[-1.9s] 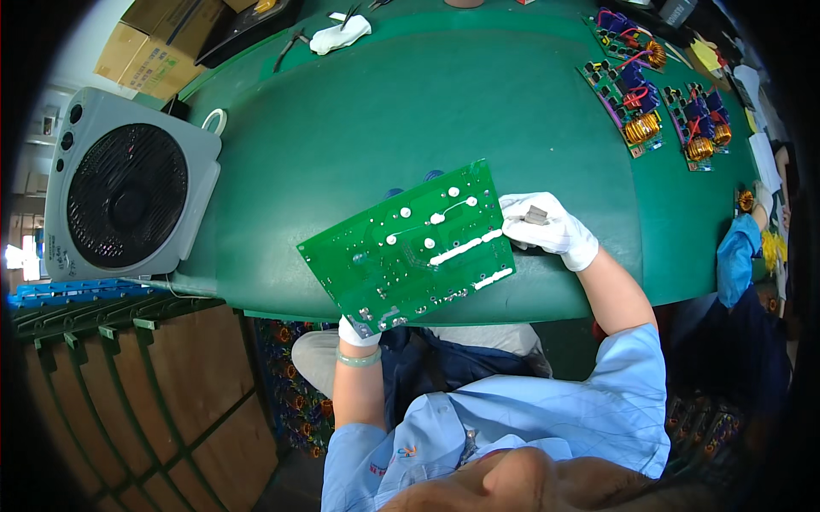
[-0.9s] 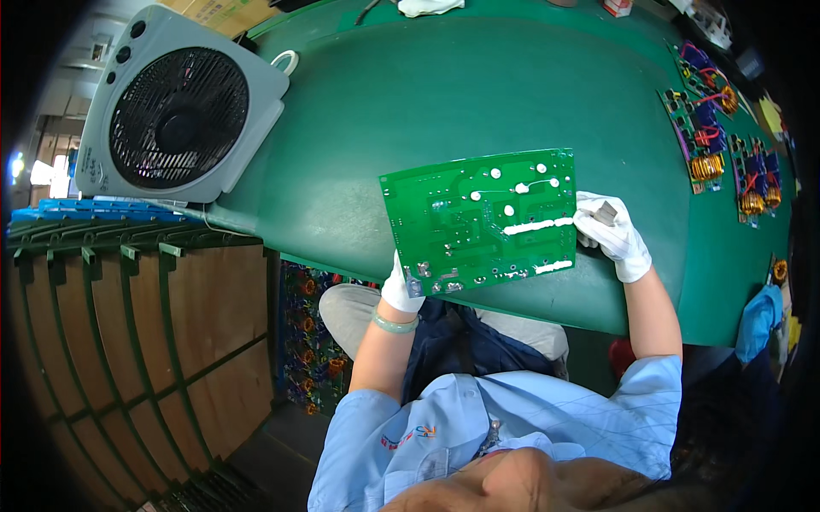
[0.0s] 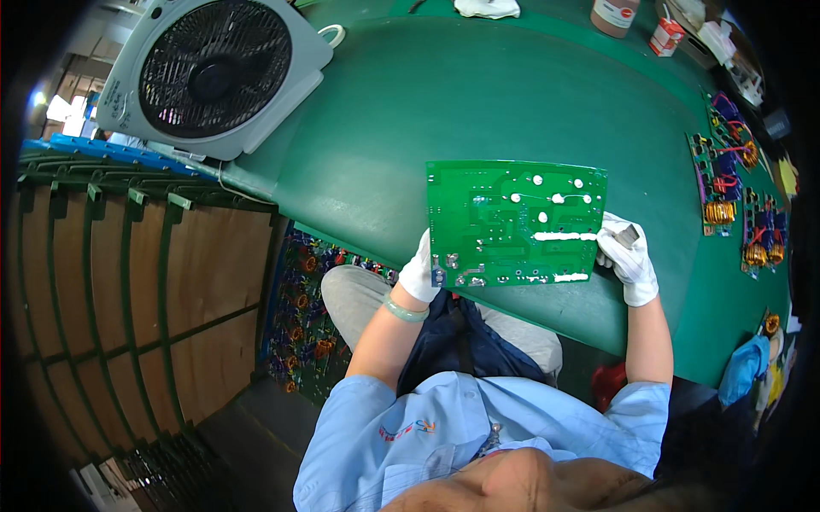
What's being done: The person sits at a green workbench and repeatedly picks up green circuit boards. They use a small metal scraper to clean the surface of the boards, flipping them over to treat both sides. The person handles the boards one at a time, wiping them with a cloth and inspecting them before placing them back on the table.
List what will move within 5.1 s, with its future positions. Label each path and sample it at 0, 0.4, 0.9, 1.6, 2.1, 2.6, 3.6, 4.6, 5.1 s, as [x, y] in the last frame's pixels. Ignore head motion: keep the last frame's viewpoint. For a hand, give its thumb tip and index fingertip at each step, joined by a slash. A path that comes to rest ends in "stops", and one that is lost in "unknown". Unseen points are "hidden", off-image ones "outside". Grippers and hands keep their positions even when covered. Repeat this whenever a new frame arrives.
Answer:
green circuit board with copper coil and blue capacitors: [515, 223] [520, 219] [519, 221] [518, 219] [516, 212] [515, 211] [510, 198] [343, 393] [323, 375]
small metal scraper with taped handle: [627, 237] [633, 235] [632, 235] [633, 234] [631, 232] [632, 231] [644, 209] hidden hidden
left hand: [454, 218]/[472, 214] [460, 221]/[476, 218] [460, 221]/[477, 217] [466, 224]/[478, 213] [480, 238]/[486, 216] [473, 235]/[480, 211] [435, 203]/[460, 198] [356, 373]/[350, 384] [341, 361]/[336, 370]
right hand: [598, 233]/[591, 236] [603, 232]/[592, 224] [603, 232]/[594, 226] [604, 230]/[591, 219] [602, 227]/[594, 235] [603, 227]/[595, 231] [614, 208]/[602, 199] [641, 142]/[645, 143] [614, 105]/[619, 98]

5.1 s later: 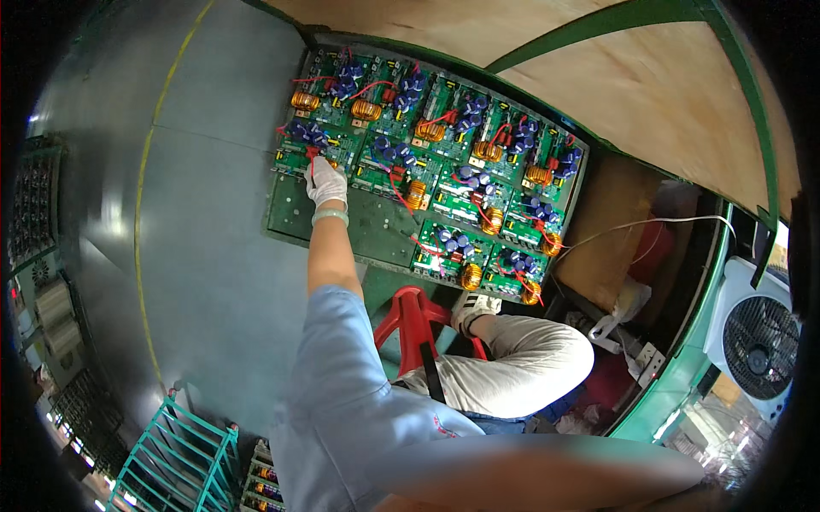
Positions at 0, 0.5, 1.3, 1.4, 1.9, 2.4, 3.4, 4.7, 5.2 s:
small metal scraper with taped handle: hidden hidden hidden hidden hidden hidden hidden [546, 499] [565, 490]
left hand: [339, 168]/[322, 163] [346, 167]/[330, 163] [347, 172]/[327, 164] [348, 168]/[325, 159] [506, 239]/[492, 207] [489, 217]/[484, 213] [415, 195]/[410, 180] [631, 355]/[644, 335] [592, 459]/[598, 452]
right hand: [621, 457]/[622, 457] [621, 455]/[624, 454] [592, 476]/[598, 474] [583, 483]/[589, 480] [565, 494]/[572, 492] [561, 497]/[568, 493] [565, 496]/[571, 493] [541, 501]/[546, 501] outside

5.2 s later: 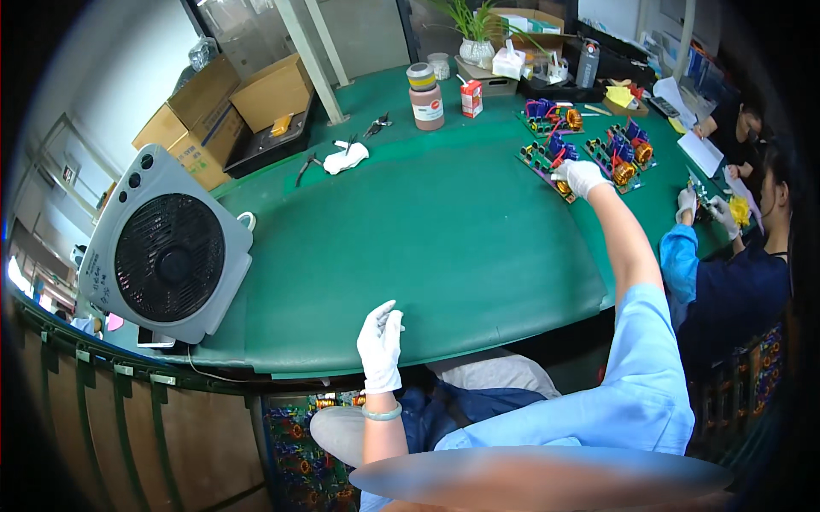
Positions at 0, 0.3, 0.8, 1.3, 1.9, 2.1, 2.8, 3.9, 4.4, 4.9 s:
small metal scraper with taped handle: [479, 259] [444, 276] [377, 308] [495, 208] [461, 269] [473, 257] [483, 272] [484, 212] [450, 281] [454, 273]
green circuit board with copper coil and blue capacitors: [551, 168] [532, 183] [441, 278] [431, 274] [450, 249] [446, 240] [437, 257] [443, 289] [469, 310] [468, 300]
left hand: [396, 314]/[391, 304] [395, 319]/[391, 307] [350, 318]/[341, 308] [397, 288]/[386, 269] [409, 257]/[408, 228] [402, 258]/[405, 240] [392, 296]/[399, 289] [422, 306]/[402, 270] [460, 319]/[434, 292] [456, 314]/[433, 290]
right hand: [566, 177]/[561, 175] [532, 194]/[539, 183] [393, 312]/[394, 296] [484, 207]/[479, 191] [472, 281]/[456, 268] [470, 272]/[458, 267] [478, 293]/[462, 297] [471, 230]/[465, 231] [457, 298]/[453, 293] [458, 282]/[463, 277]

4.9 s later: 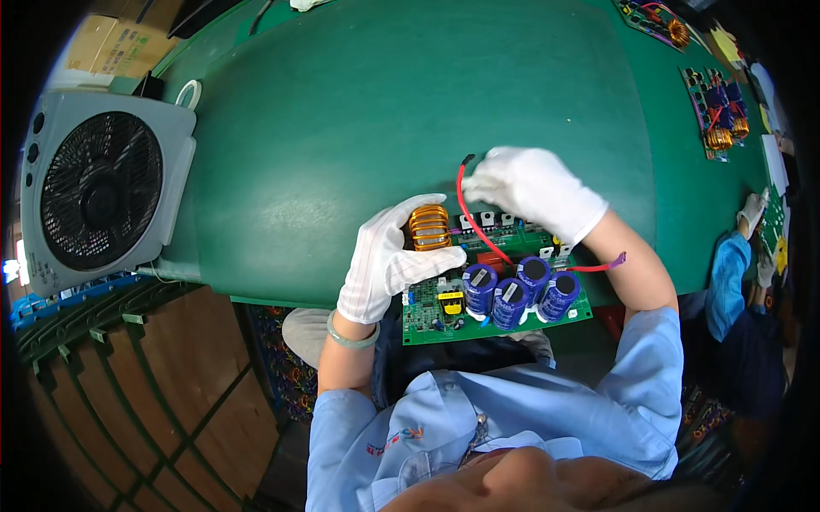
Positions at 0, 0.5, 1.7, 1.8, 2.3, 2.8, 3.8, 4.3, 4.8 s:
small metal scraper with taped handle: [471, 183] [499, 196] [492, 195] [483, 208] [490, 205] [511, 227] [532, 181] [553, 153] [570, 128]
left hand: [466, 260]/[437, 206] [462, 253]/[437, 206] [454, 252]/[433, 208] [454, 251]/[433, 207] [459, 252]/[433, 207] [436, 242]/[417, 206] [428, 219]/[425, 198] [452, 262]/[433, 212] [340, 222]/[370, 207]
right hand: [475, 201]/[482, 190] [500, 217]/[527, 211] [502, 214]/[517, 204] [502, 219]/[519, 208] [498, 218]/[522, 211] [516, 258]/[533, 235] [543, 233]/[546, 219] [575, 219]/[554, 192] [537, 153]/[532, 148]

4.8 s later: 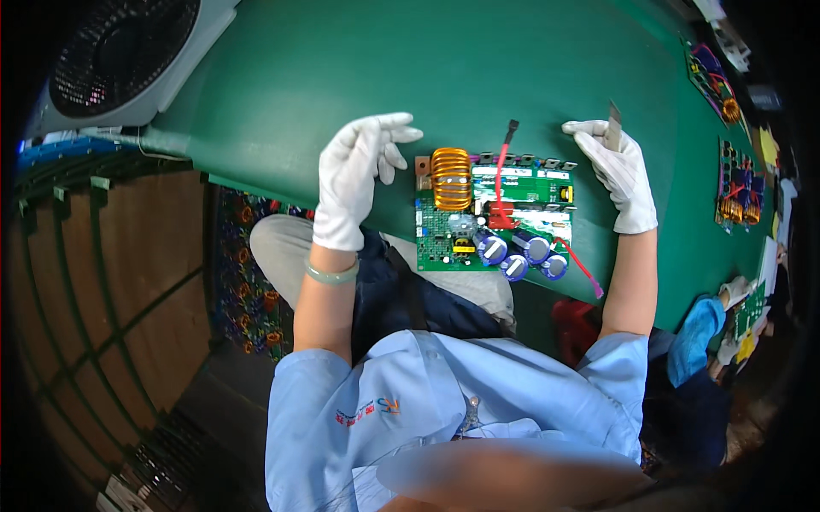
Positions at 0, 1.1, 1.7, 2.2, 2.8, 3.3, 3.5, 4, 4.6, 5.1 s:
small metal scraper with taped handle: [614, 127] [615, 127] [601, 124] [626, 120] [614, 129] [618, 134] [617, 134] [623, 140] [620, 147] [619, 150]
green circuit board with copper coil and blue capacitors: [495, 214] [495, 214] [507, 216] [499, 159] [473, 119] [474, 124] [475, 122] [477, 128] stops
left hand: [368, 118]/[400, 119] [323, 122]/[365, 110] [454, 217]/[489, 198] [447, 179]/[454, 147] [415, 147]/[434, 129] [404, 133]/[428, 126] [426, 167]/[433, 131] [409, 143]/[434, 130] [401, 158]/[416, 140] [399, 156]/[413, 131]
right hand: [577, 134]/[571, 130] [581, 133]/[574, 129] [568, 134]/[561, 124] [606, 115]/[570, 111] [582, 131]/[561, 111] [583, 132]/[564, 113] [581, 132]/[564, 111] [586, 141]/[565, 121] [582, 153]/[562, 138] [582, 161]/[564, 143]

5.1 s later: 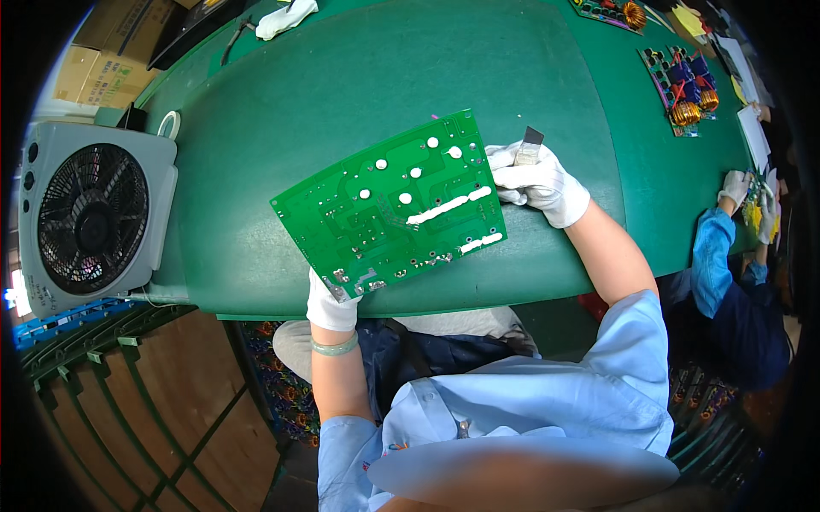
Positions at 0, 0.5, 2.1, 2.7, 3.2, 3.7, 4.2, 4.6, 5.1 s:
green circuit board with copper coil and blue capacitors: [396, 205] [397, 208] [412, 195] [399, 200] [393, 201] [393, 203] [397, 200] [398, 198] [403, 196]
left hand: [349, 251]/[351, 223] [345, 251]/[345, 224] [348, 239]/[366, 222] [366, 254]/[364, 227] [341, 249]/[353, 224] [326, 239]/[341, 216] [359, 252]/[362, 225] [357, 248]/[365, 222] [347, 242]/[361, 216]
right hand: [498, 179]/[475, 170] [500, 184]/[483, 180] [500, 153]/[481, 151] [494, 162]/[474, 158] [493, 166]/[471, 161] [497, 168]/[474, 164] [493, 163]/[473, 160] [494, 157]/[475, 161] [496, 154]/[475, 158]

